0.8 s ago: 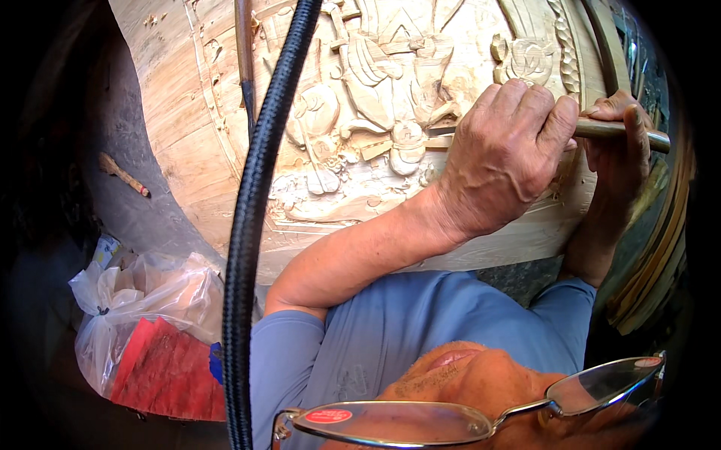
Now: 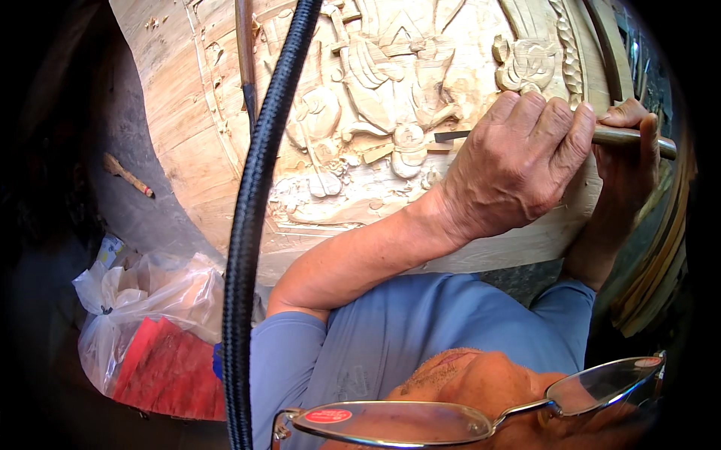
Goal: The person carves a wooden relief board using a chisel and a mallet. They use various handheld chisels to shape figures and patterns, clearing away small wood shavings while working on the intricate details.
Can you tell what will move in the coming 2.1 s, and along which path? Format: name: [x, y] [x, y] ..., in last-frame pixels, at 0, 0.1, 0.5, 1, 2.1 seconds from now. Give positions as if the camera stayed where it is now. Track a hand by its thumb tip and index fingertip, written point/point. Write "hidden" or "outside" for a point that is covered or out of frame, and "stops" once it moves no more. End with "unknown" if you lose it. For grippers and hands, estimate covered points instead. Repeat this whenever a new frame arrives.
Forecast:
wood-handled carving chisel: [603, 135] [601, 133] [596, 125] [617, 142] [610, 135]
left hand: [559, 150]/[586, 109] [557, 149]/[583, 107] [552, 138]/[577, 98] [569, 148]/[596, 114] [570, 152]/[599, 112]
right hand: [654, 120]/[606, 117] [654, 116]/[604, 112] [649, 112]/[597, 107] [664, 136]/[615, 114] [668, 128]/[610, 120]

